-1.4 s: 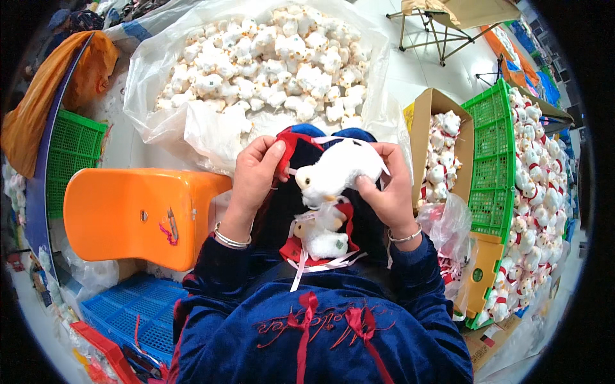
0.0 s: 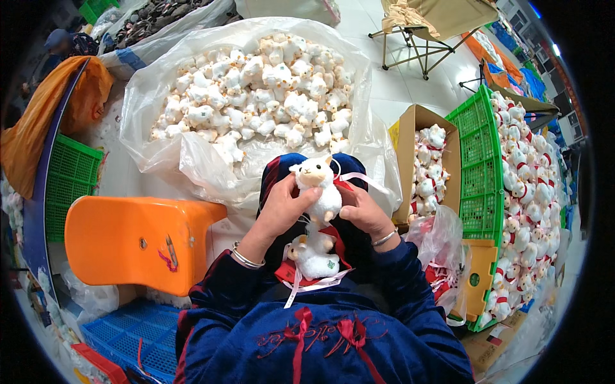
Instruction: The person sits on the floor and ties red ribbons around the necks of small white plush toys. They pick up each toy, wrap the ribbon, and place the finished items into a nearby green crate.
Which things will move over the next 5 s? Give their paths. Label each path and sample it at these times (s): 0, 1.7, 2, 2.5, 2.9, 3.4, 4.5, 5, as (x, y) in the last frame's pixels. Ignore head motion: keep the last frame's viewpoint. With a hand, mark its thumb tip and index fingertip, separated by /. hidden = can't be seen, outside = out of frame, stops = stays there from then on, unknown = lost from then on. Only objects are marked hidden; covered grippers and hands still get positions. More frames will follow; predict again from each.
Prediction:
red cape with pink ribbon: (343, 184) (338, 184) (333, 182) (330, 179) (325, 177) (319, 176) (326, 176) (326, 174)
left hand: (319, 191)/(316, 181) (317, 190)/(315, 183) (319, 187)/(309, 182) (309, 192)/(301, 195) (305, 188)/(297, 188) (310, 187)/(305, 185) (337, 174)/(337, 168) (335, 179)/(337, 168)
right hand: (337, 202)/(321, 183) (336, 184)/(340, 189) (328, 188)/(332, 185) (321, 190)/(329, 180) (324, 179)/(329, 180) (325, 183)/(326, 177) (334, 171)/(330, 169) (334, 165)/(330, 163)

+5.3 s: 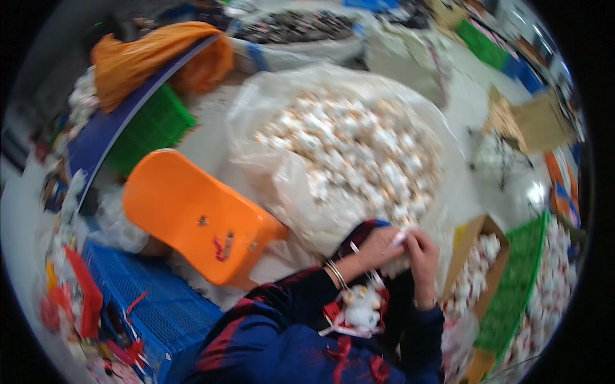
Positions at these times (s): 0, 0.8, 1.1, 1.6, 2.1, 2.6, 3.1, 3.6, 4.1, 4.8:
right hand: (407, 236)/(405, 235) (423, 242)/(428, 242) (422, 244)/(423, 249) (412, 246)/(405, 254) (408, 253)/(405, 256) (401, 247)/(407, 242) (404, 252)/(405, 249) (407, 255)/(406, 256) (399, 244)/(400, 241) (423, 236)/(417, 246)

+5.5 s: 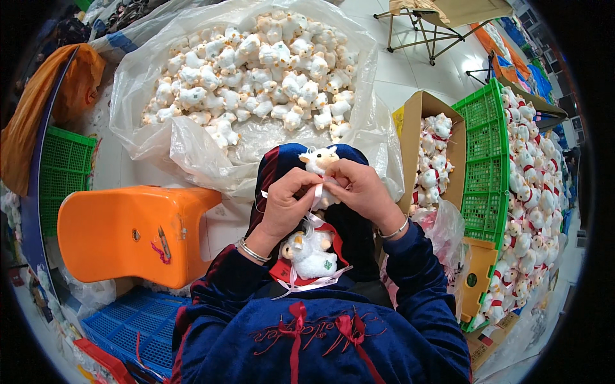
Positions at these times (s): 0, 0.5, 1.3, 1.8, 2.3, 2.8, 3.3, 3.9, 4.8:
red cape with pink ribbon: (321, 181) (327, 177) (329, 171) (336, 172) stops
left hand: (319, 188)/(321, 182) (327, 191)/(324, 186) (326, 180)/(322, 179) (335, 180)/(336, 175) (335, 178)/(334, 176) (329, 176)/(327, 176) stops
right hand: (326, 185)/(328, 177) (331, 184)/(331, 174) (336, 173)/(333, 175) (342, 175)/(339, 176) (363, 163)/(358, 169) (348, 175)/(345, 185) (352, 168)/(345, 187) (339, 175)/(338, 181) (345, 181)/(350, 190)

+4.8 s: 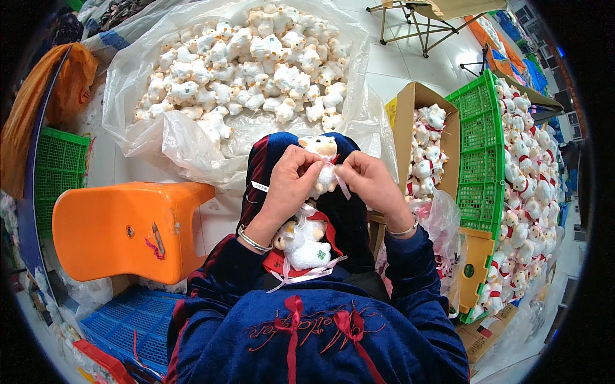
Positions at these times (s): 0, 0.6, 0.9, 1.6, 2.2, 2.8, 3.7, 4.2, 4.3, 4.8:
right hand: (337, 170)/(342, 179) (337, 173)/(344, 174) (337, 173)/(345, 179) (336, 171)/(333, 169) (333, 160)/(331, 153) (333, 159)/(333, 152) (327, 163)/(328, 159) stops

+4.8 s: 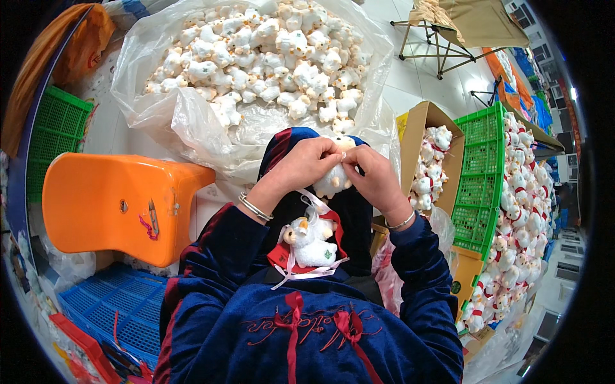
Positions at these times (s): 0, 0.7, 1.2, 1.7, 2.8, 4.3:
red cape with pink ribbon: (342, 157) (341, 162) (341, 163) (338, 163) (335, 166) (335, 171)
left hand: (339, 158)/(336, 159) (336, 162)/(334, 164) (336, 166)/(335, 162) (333, 162)/(328, 164) (329, 159)/(327, 165) (335, 172)/(318, 173)

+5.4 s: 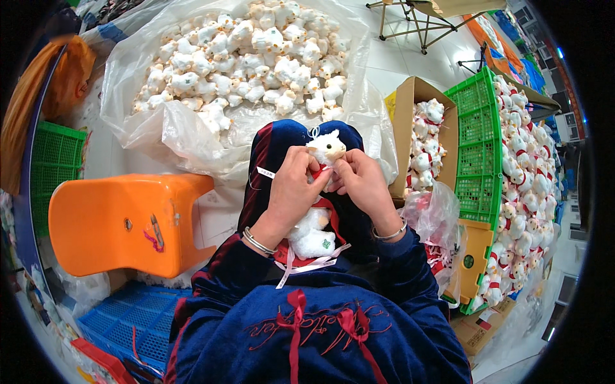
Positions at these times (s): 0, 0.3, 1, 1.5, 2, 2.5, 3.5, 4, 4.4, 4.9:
white plush toy: (326, 160) (320, 159) stops
red cape with pink ribbon: (322, 170) (321, 167) (322, 167) (326, 167) (320, 166) (319, 163) (320, 172) (321, 160) (314, 154) (318, 153)
left hand: (327, 172)/(313, 171) (317, 169)/(307, 169) (316, 162)/(312, 169) (319, 163)/(312, 170) (320, 163)/(309, 167) (317, 162)/(310, 165) (310, 165)/(308, 172) (302, 153)/(299, 157) (309, 170)/(296, 154) (316, 177)/(312, 152)
right hand: (336, 159)/(335, 168) (328, 162)/(328, 170) (331, 160)/(331, 167) (340, 154)/(328, 166) (326, 160)/(325, 167) (325, 161)/(325, 168) (331, 162)/(330, 170) (346, 155)/(340, 166) (320, 175)/(330, 154) (322, 184)/(328, 155)

